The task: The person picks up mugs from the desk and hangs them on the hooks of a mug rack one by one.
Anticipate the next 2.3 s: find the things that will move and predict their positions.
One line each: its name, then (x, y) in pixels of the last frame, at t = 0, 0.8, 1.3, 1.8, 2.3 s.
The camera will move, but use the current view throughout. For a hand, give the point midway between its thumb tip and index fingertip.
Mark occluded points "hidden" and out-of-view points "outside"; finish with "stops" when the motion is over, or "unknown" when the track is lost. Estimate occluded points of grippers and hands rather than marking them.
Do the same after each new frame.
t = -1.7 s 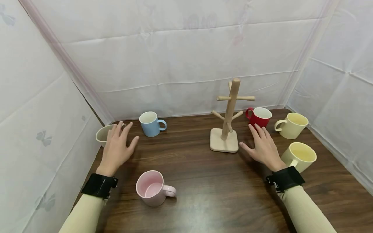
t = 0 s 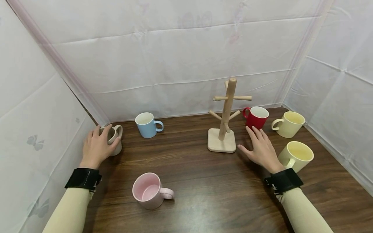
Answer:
beige mug: (112, 140) (112, 142) (111, 146) (123, 142) (147, 137)
left hand: (109, 132) (109, 133) (107, 135) (118, 130) (140, 122)

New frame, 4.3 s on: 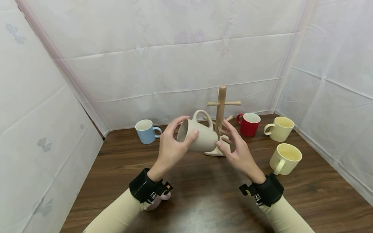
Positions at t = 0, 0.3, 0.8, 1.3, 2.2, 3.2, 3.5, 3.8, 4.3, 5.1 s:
beige mug: (198, 135) (204, 138) (209, 140) (214, 142) (218, 145) (219, 146) stops
left hand: (188, 125) (193, 127) (197, 130) (202, 134) (204, 137) (206, 139) stops
right hand: (216, 133) (217, 136) (219, 140) (223, 144) (225, 148) stops

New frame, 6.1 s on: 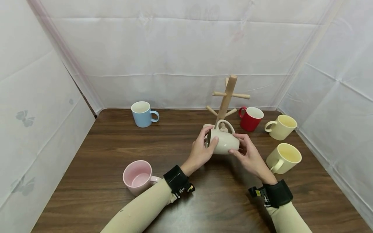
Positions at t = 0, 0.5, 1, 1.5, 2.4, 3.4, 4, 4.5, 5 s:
left hand: (211, 132) (211, 132) (211, 130) (211, 130) (210, 130) (210, 130) (210, 130) (210, 126) (209, 114)
right hand: (228, 144) (228, 142) (227, 140) (227, 139) (226, 139) (225, 139) (226, 134) (221, 127) (219, 125)

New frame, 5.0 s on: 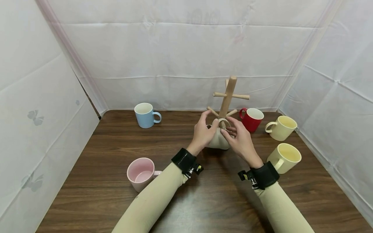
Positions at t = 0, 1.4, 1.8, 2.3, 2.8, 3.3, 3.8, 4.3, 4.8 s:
beige mug: (219, 138) (218, 137) (217, 138) (215, 139) (223, 139) (221, 138) (215, 131) stops
wooden mug rack: (223, 113) (223, 114) (222, 115) (216, 116) (211, 120) (207, 122) stops
left hand: (209, 115) (207, 107) (205, 109) (198, 115) (195, 129) (200, 140) (206, 144) stops
right hand: (219, 125) (218, 124) (219, 125) (219, 125) (222, 124) (216, 118) (210, 115) stops

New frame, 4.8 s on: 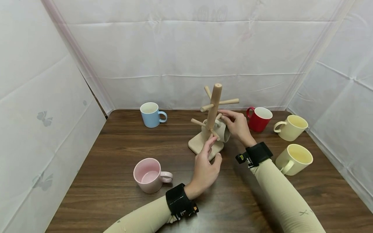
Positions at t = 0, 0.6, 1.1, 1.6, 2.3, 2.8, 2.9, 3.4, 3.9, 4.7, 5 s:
red mug: (260, 119) (260, 119) (260, 119) (260, 119) (260, 119) (260, 119) (260, 119) (256, 125) (257, 125) (255, 125) (254, 125)
left hand: (214, 146) (213, 146) (214, 147) (211, 148) (206, 146) (205, 144) (204, 144) (203, 144) stops
right hand: (216, 114) (216, 114) (217, 113) (225, 108) (243, 107) (248, 109) (249, 110) (249, 113) (250, 113) (251, 113) (251, 110)

